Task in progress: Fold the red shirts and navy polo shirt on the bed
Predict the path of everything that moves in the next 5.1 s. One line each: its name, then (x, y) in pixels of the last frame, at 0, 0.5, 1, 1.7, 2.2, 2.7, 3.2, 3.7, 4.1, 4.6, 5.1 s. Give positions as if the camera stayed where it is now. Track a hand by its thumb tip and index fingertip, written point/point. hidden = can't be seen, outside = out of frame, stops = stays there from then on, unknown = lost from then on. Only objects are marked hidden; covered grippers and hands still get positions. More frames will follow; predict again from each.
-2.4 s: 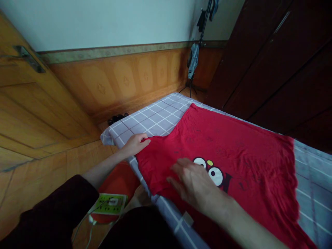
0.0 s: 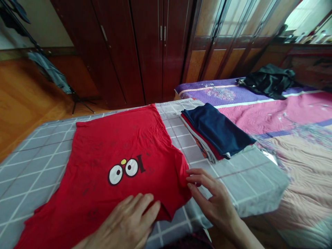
red T-shirt with cartoon eyes: (119, 163) (119, 159) (118, 158) (119, 158) (119, 158) (119, 158) (119, 159) (119, 158) (116, 159) (111, 159) (117, 157)
left hand: (143, 223)/(156, 207) (166, 207)/(168, 207) (163, 211)/(166, 209) (163, 211)/(166, 210) (163, 211)/(167, 210) (165, 215)/(166, 212) (169, 199)/(175, 185) (171, 216)/(181, 193) (171, 215)/(181, 193) (171, 215)/(175, 199) (160, 193)/(170, 183)
right hand: (191, 183)/(184, 183) (189, 161)/(182, 152) (192, 150)/(190, 150) (169, 143)/(171, 143) (178, 137)/(179, 138) (169, 131)/(171, 131) (178, 151)/(182, 152) (183, 145)/(186, 150) (183, 169)/(191, 174) (168, 155)/(172, 163) (172, 151)/(169, 146)

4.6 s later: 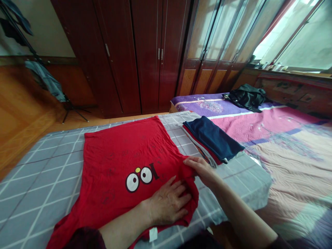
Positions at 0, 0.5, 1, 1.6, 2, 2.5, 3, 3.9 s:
red T-shirt with cartoon eyes: (133, 167) (133, 165) (133, 165) (135, 162) (135, 158) (137, 159) (136, 160) (133, 156)
left hand: (189, 214)/(190, 201) (177, 196)/(185, 187) (171, 190)/(173, 192) (172, 177)/(170, 168) (156, 167)/(160, 171) (179, 206)/(178, 201) (185, 207)/(183, 204) (178, 185)/(180, 169)
right hand: (183, 162)/(185, 169) (181, 159)/(178, 155) (177, 156)/(176, 156) (174, 155)/(177, 157) (174, 154)/(177, 156) (174, 154)/(176, 156) (176, 152)/(176, 152) (156, 149)/(155, 138)

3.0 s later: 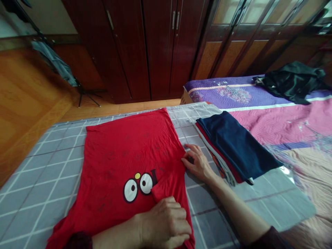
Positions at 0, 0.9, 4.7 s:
red T-shirt with cartoon eyes: (132, 170) (130, 163) (130, 163)
left hand: (187, 236)/(184, 232) (182, 203)/(185, 184) (154, 213)/(155, 211)
right hand: (183, 159)/(183, 159) (160, 153)/(159, 137) (125, 167)/(116, 151)

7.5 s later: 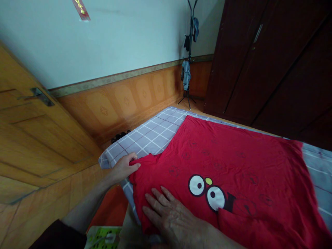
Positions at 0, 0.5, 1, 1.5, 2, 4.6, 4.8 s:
red T-shirt with cartoon eyes: (223, 173) (227, 178) (226, 176) (227, 176) (227, 178) (213, 180) (213, 180)
left hand: (139, 163)/(136, 164) (174, 171)/(177, 163) (164, 161)/(172, 156) (170, 159)/(174, 158) (185, 169)/(189, 153) (287, 150)/(299, 139) (235, 153)/(243, 141)
right hand: outside/(143, 208) outside/(150, 231) (172, 204)/(170, 205) (176, 204)/(172, 205) (160, 215)/(164, 217) unknown

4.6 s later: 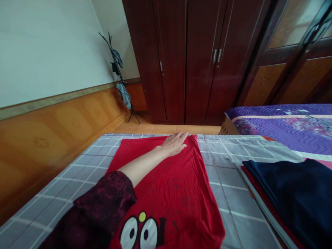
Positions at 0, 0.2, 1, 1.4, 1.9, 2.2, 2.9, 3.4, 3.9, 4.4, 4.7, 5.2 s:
red T-shirt with cartoon eyes: (163, 190) (163, 190) (163, 190) (158, 203) (155, 214) (150, 217) outside outside (138, 234) (133, 242) stops
left hand: (185, 146)/(188, 135) (148, 172)/(154, 155) outside outside outside outside outside outside/(90, 235) outside unknown

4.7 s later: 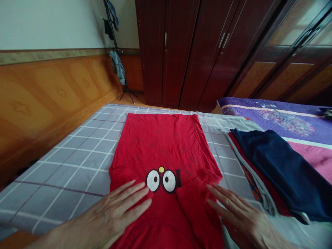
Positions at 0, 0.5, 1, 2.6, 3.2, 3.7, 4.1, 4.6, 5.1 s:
red T-shirt with cartoon eyes: (163, 166) (163, 166) (162, 166) (162, 149) (162, 150) (163, 151) (162, 148) (160, 152) (159, 151)
left hand: (125, 217)/(151, 206) (98, 241)/(127, 229) (98, 241)/(128, 224) (134, 131)/(137, 129) (136, 136)/(135, 129) (127, 148)/(124, 139) (121, 160)/(123, 151) (121, 162)/(120, 162) (144, 148)/(148, 144)
right hand: (226, 214)/(205, 199) (211, 237)/(192, 226) (205, 235)/(186, 215) (184, 132)/(186, 136) (187, 131)/(187, 134) (188, 132)/(188, 134) (205, 149)/(208, 142) (217, 159)/(219, 169) (186, 150)/(183, 142)

